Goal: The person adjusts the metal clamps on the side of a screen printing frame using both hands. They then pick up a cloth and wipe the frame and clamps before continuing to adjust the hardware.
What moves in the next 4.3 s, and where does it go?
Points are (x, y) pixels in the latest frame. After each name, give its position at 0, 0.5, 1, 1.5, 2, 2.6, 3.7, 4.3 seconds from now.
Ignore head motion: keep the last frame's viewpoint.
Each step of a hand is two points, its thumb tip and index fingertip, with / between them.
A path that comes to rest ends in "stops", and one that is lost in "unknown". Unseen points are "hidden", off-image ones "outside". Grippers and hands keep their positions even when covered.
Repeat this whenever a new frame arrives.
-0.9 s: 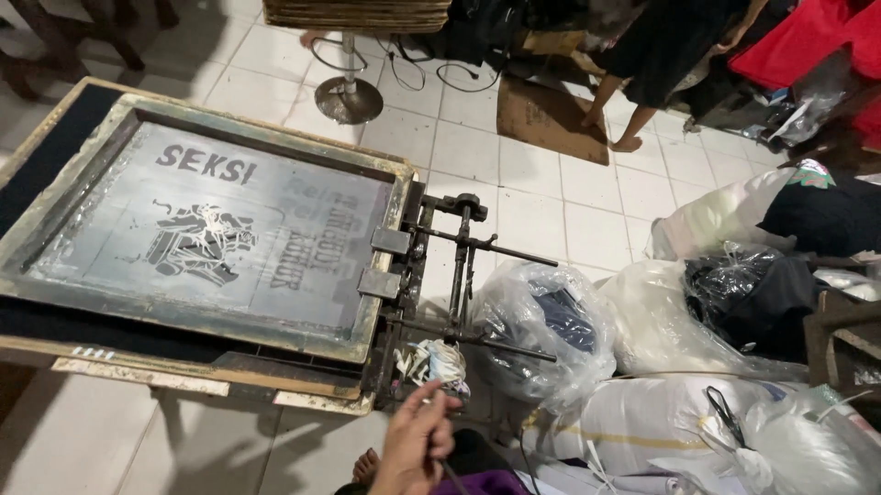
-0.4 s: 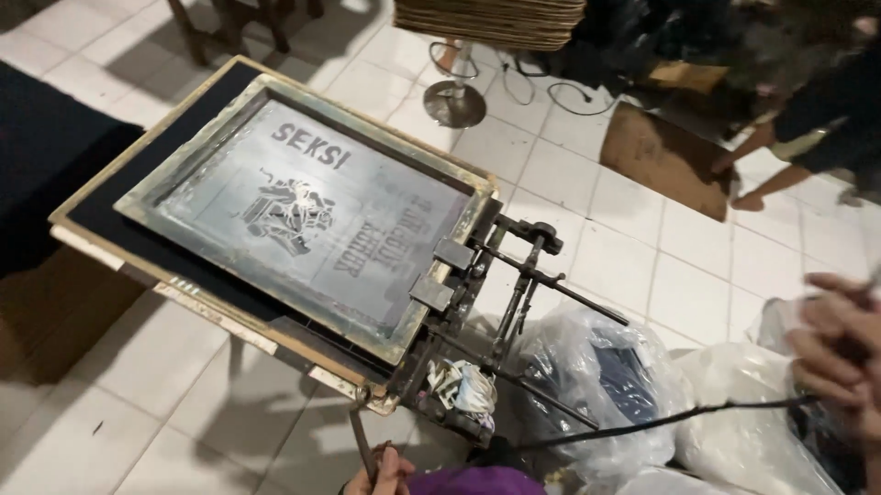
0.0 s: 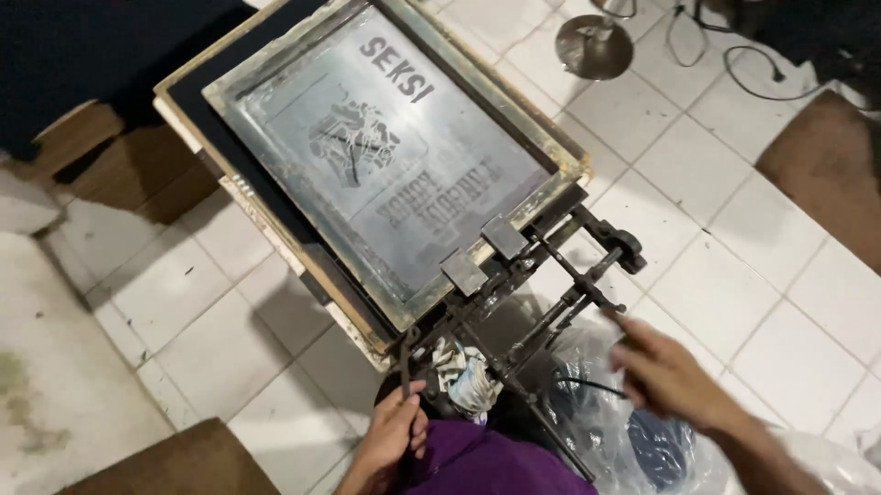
metal wrench: (406, 371) (444, 370) (469, 358) (466, 361) (463, 351) (454, 342) (600, 232) (603, 228)
screen printing frame: (392, 154) (392, 154) (392, 154) (392, 154) (392, 154) (392, 154) (399, 152) (409, 144)
black cord: (589, 384) hidden hidden hidden hidden hidden (617, 325) (617, 325)
left hand: (414, 394)/(426, 383) (461, 383)/(444, 351) (486, 359)/(450, 347) (483, 362)/(451, 354) (483, 365)/(451, 356) (469, 356)/(464, 351) (579, 282)/(544, 272) (588, 274)/(548, 269)
right hand: (618, 357)/(603, 317) (508, 343)/(492, 323) (506, 340)/(495, 320) (492, 330)/(494, 295) (496, 312)/(505, 266) (505, 348)/(507, 336) (631, 248)/(608, 236) (628, 236)/(598, 231)

